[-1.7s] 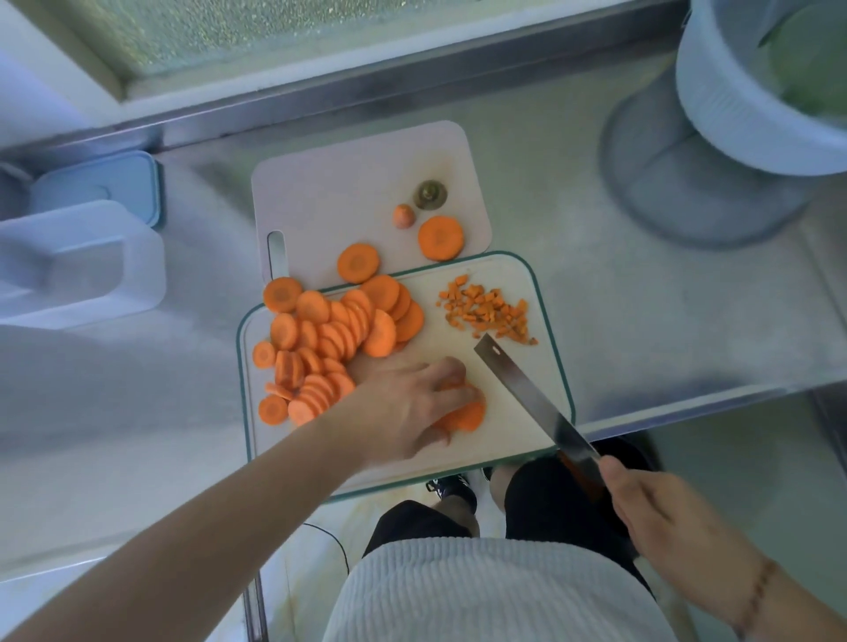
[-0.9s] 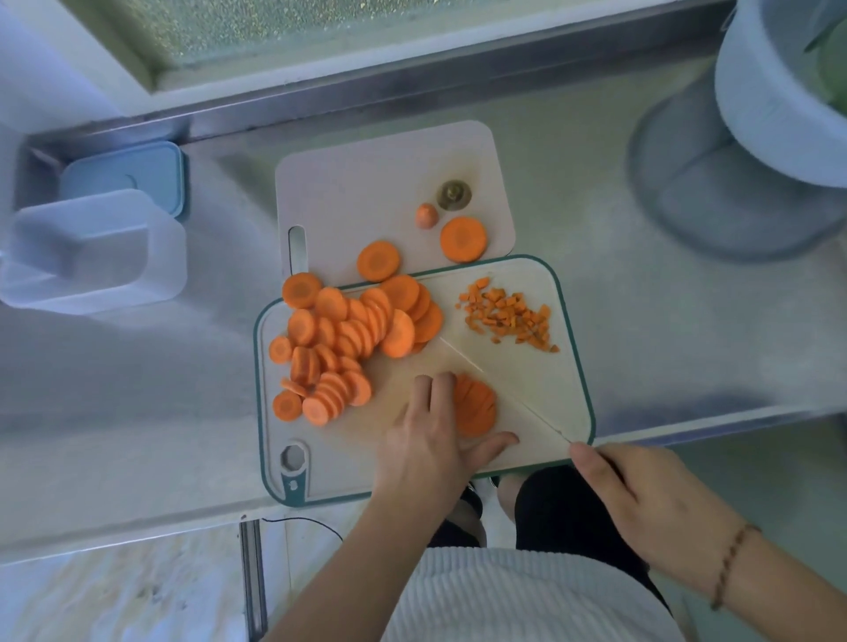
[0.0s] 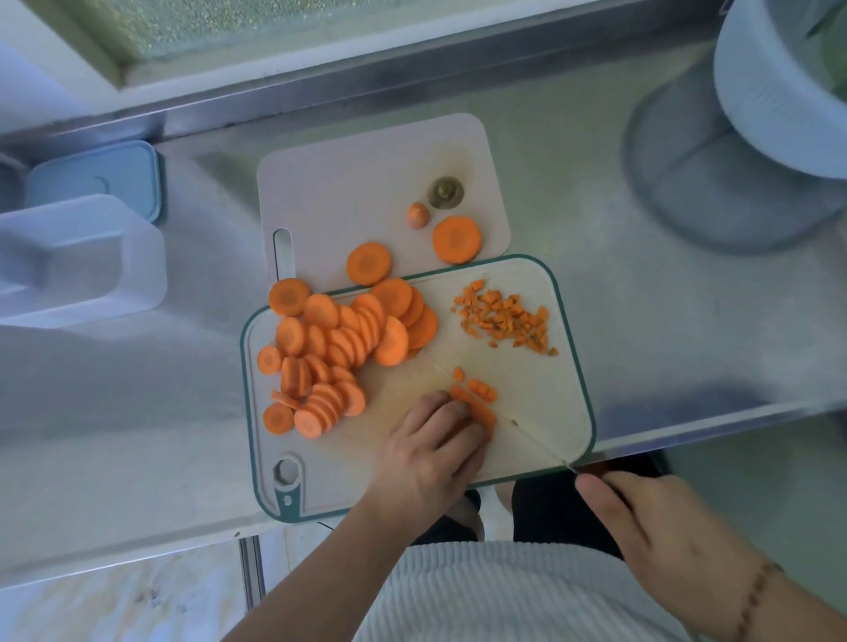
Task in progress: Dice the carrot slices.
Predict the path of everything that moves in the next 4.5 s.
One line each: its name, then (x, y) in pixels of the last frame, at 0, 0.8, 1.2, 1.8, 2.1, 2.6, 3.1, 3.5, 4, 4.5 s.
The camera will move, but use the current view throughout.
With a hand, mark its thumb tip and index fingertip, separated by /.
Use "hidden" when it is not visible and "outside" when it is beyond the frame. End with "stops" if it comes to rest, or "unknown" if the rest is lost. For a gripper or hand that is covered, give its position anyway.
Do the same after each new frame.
cleaver with black handle: (523, 429) (475, 409) (517, 451) (511, 450) (469, 428) (475, 437) (481, 460) (498, 422) (531, 387) (552, 378)
carrot slice cut into strips: (470, 408) (476, 402) (475, 404) (475, 406) (473, 406) (477, 406) (478, 408) (486, 389) (518, 367) hidden
left hand: (477, 427)/(475, 423) (480, 426)/(479, 420) (469, 434)/(471, 428) (469, 430)/(466, 431) (469, 431)/(469, 429) (461, 436)/(462, 437) (424, 445)/(428, 448) (417, 445)/(416, 449) (413, 408)/(415, 406) (508, 354)/(473, 359)
right hand: (593, 474)/(603, 532) (519, 442)/(552, 485) (576, 491)/(613, 554) (571, 485)/(629, 539) (514, 461)/(554, 514) (521, 469)/(559, 523) (544, 495)/(594, 546) (549, 442)/(603, 491) (633, 418)/(645, 431) (655, 425)/(588, 368)

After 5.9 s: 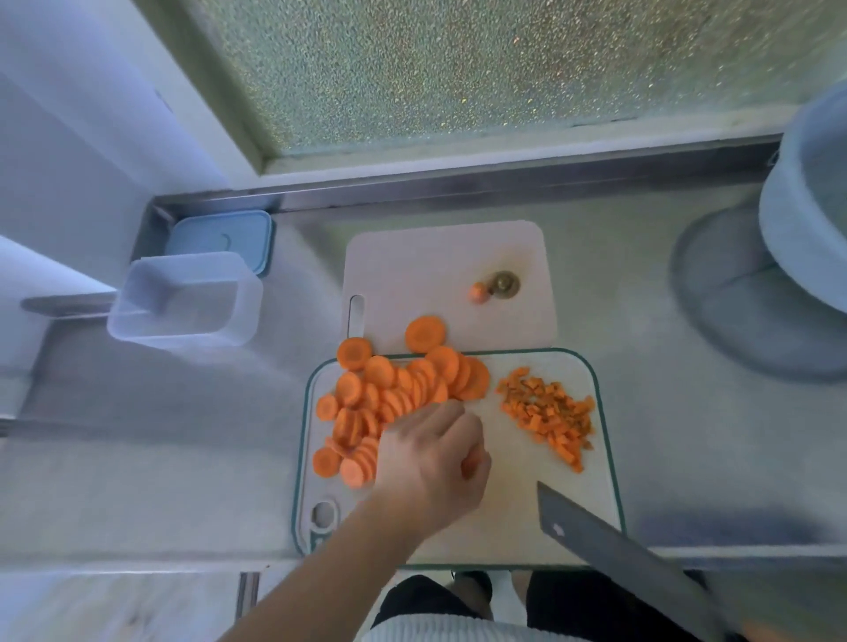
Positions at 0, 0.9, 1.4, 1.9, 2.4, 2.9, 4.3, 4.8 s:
cleaver with black handle: hidden (544, 526) (529, 510) (506, 504) (509, 520) (516, 533) (515, 527) (589, 515)
round carrot slice: (470, 463) (493, 497) stops
left hand: (465, 444)/(463, 453) (506, 517)/(508, 501) (496, 520)/(499, 498) (496, 519)/(497, 499) (495, 520)/(494, 508) (480, 521)/(489, 509) (482, 522)/(480, 521) (493, 523)/(503, 468)

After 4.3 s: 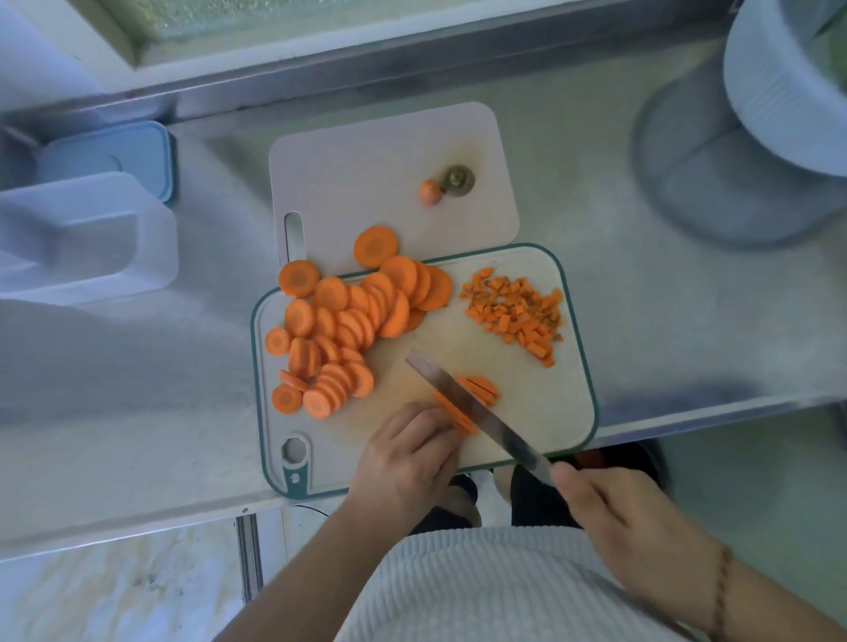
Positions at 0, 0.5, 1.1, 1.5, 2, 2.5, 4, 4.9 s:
cleaver with black handle: (492, 425) (566, 400) (509, 387) (512, 406) (490, 384) (492, 404) (509, 395) (492, 404)
round carrot slice: (464, 402) (469, 406) (468, 391) (470, 390) (471, 389) (468, 382) (475, 401) (456, 380)
left hand: (459, 428)/(457, 427) (471, 427)/(475, 374) (499, 417)/(456, 373) (477, 409)/(479, 385) (475, 405)/(473, 391) (473, 403)/(473, 392) (477, 407)/(476, 397) (461, 393)/(459, 391)
right hand: (552, 458)/(591, 526) (634, 454)/(668, 513) (566, 433)/(585, 487) (591, 459)/(595, 507) (540, 417)/(572, 470) (552, 446)/(574, 500) (553, 420)/(608, 476) (545, 435)/(589, 496)

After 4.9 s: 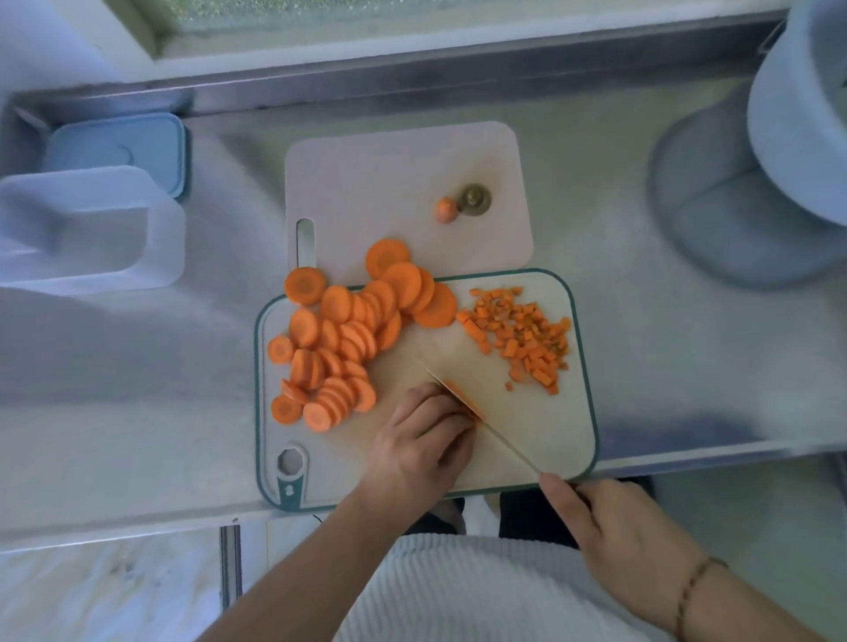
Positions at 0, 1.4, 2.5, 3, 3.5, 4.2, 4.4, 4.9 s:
cleaver with black handle: (496, 434) (489, 422) (497, 418) (468, 435) (498, 436) (525, 392) (553, 393) (565, 398)
round carrot slice: (459, 404) (460, 412) (460, 421) (464, 409) (471, 413) (510, 392) (523, 385) hidden
left hand: (464, 417)/(462, 415) (462, 424)/(458, 421) (457, 428)/(459, 428) (447, 422)/(448, 424) (442, 405)/(447, 409) (406, 370)/(418, 349) (431, 366)/(438, 350) (523, 393)/(476, 390)
right hand: (549, 474)/(587, 536) (533, 469)/(584, 541) (540, 457)/(591, 544) (512, 483)/(543, 539) (554, 493)/(604, 540) (574, 418)/(621, 475) (646, 440)/(650, 482) (676, 461)/(595, 397)

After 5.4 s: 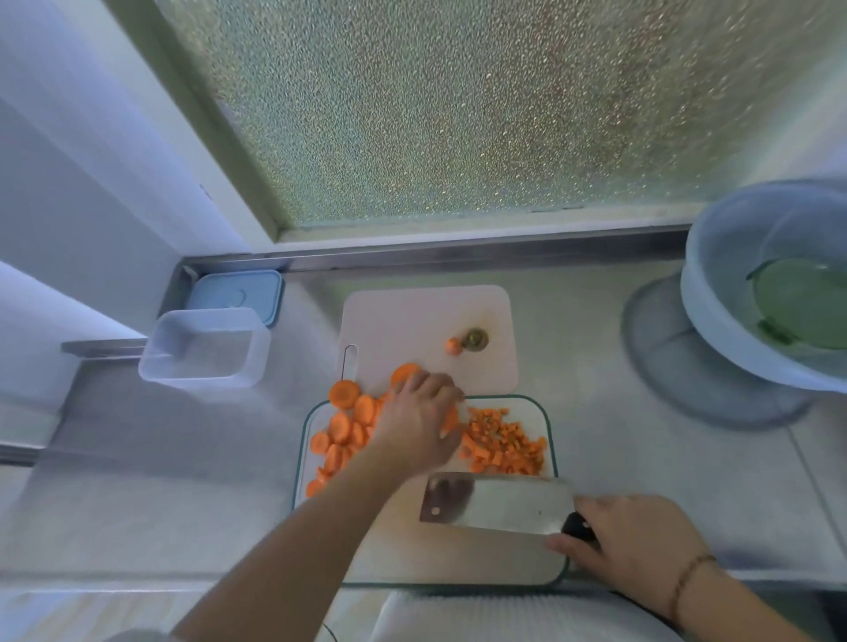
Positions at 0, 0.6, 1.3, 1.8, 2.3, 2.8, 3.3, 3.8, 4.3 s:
cleaver with black handle: (510, 504) (531, 514) (480, 531) (463, 541) (460, 516) (445, 522) (443, 532) (448, 548) (454, 554)
round carrot slice: (428, 406) (446, 414) (433, 531) (446, 526) (449, 525) (448, 519) stops
left hand: (461, 429)/(458, 404) (452, 431)/(456, 419) (441, 558)/(432, 518) (453, 542)/(458, 524) (445, 544)/(449, 521) (445, 543)/(452, 527) (447, 541)/(449, 537) (449, 564)/(446, 542) (429, 545)/(438, 541)
right hand: (582, 554)/(563, 495) (580, 537)/(616, 568) (507, 557)/(548, 613) (503, 592)/outside (490, 559)/(521, 620) (476, 566)/(501, 625) (478, 576)/(497, 630) (482, 595)/outside (488, 599)/outside

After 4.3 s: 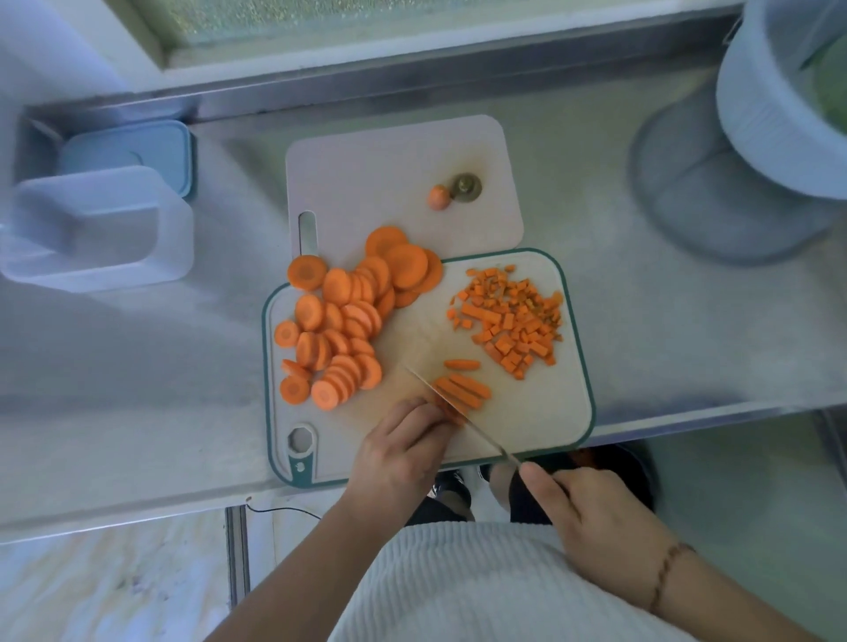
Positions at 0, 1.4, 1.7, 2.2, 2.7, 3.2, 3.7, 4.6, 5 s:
cleaver with black handle: (476, 429) (554, 419) (518, 410) (503, 382) (489, 414) (494, 424) (510, 405) (488, 433) (460, 405)
left hand: (438, 426)/(449, 420) (466, 415)/(478, 377) (480, 423)/(457, 387) (488, 421)/(446, 379) (467, 406)/(464, 398) (465, 412)/(461, 401) (465, 413)/(456, 410) (453, 419)/(453, 414) (452, 418)/(452, 416)
right hand: (528, 468)/(568, 527) (612, 467)/(652, 526) (572, 452)/(587, 514) (559, 437)/(585, 496) (542, 462)/(549, 502) (556, 469)/(580, 527) (560, 445)/(568, 509) (547, 479)/(584, 535) (506, 437)/(533, 498)

